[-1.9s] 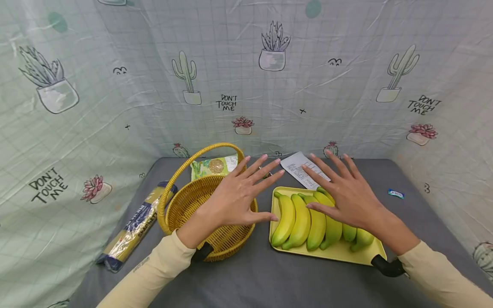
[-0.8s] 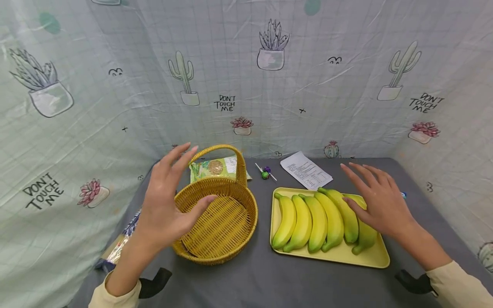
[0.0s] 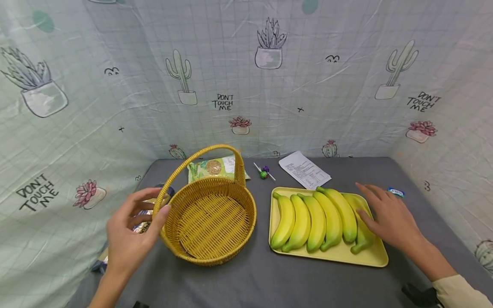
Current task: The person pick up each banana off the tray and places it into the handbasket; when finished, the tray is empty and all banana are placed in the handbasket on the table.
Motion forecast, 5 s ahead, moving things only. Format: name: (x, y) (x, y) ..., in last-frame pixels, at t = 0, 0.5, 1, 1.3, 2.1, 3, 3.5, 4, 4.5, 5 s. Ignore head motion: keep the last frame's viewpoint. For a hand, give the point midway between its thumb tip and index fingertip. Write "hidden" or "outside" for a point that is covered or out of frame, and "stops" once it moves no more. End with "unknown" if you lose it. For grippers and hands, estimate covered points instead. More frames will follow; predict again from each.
yellow banana: (364, 222) (364, 222) (361, 217) (363, 216) (364, 213) (351, 200) (327, 188) (299, 188) (274, 193) (246, 198)
left hand: (161, 199) (159, 210) stops
right hand: (356, 200) (357, 208) (355, 210) (355, 208) (358, 207) (345, 193) (319, 183) (290, 185) (263, 191) (236, 195)

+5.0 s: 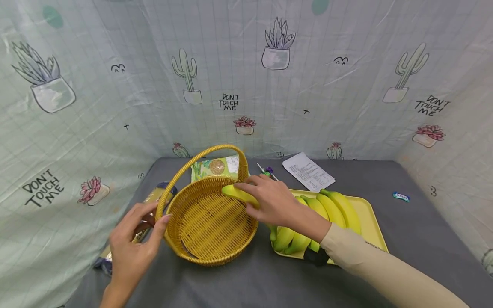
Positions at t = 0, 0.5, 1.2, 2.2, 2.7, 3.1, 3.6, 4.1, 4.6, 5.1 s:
yellow banana: (250, 199) (233, 197) (226, 199) (237, 206) stops
right hand: (239, 196) (223, 194) (219, 195) (233, 203) (255, 199) (280, 194) (308, 194) (337, 196) (346, 204) (344, 208)

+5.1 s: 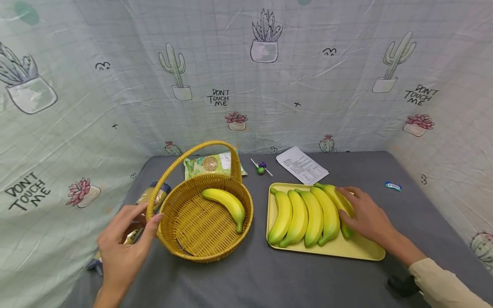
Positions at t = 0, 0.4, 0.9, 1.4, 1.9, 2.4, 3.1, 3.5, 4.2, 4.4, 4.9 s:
yellow banana: (341, 204) (343, 204) (347, 204) (350, 198) (345, 191) (332, 188) (306, 187) (290, 186) (256, 192) (245, 194) (226, 196)
right hand: (337, 201) (339, 202) (343, 202) (348, 197) (341, 191) (328, 187) (302, 185) (286, 186) (252, 192) (243, 194) (223, 196)

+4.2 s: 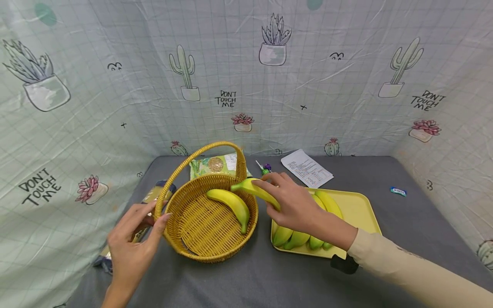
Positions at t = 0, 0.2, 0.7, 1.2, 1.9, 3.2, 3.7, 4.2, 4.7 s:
yellow banana: (263, 192) (253, 195) (234, 196) (220, 199) (212, 201) (221, 214) stops
right hand: (259, 193) (249, 195) (229, 196) (215, 198) (209, 199) (246, 191) (277, 188) (306, 193) (323, 200)

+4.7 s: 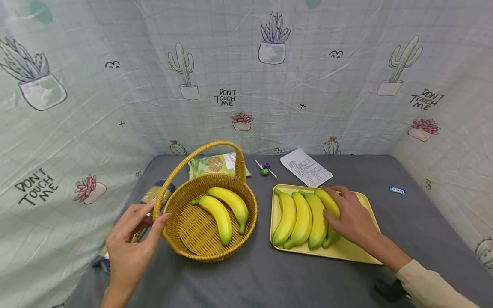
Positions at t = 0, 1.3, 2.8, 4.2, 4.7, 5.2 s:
yellow banana: (330, 205) (334, 211) (339, 204) (319, 194) (301, 190) (283, 189)
right hand: (322, 199) (331, 207) (334, 199) (312, 190) (295, 186) (275, 186)

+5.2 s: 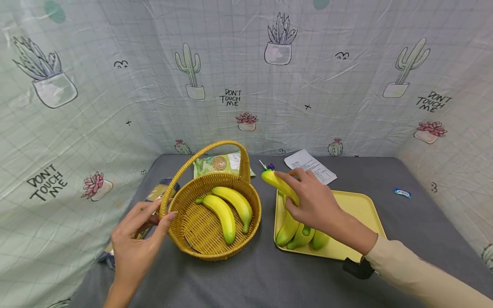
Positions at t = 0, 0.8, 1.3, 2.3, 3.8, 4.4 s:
yellow banana: (287, 189) (240, 187) (217, 192) (201, 215) (214, 220) (214, 220)
right hand: (280, 186) (236, 186) (215, 194) (197, 211) (254, 185) (284, 188)

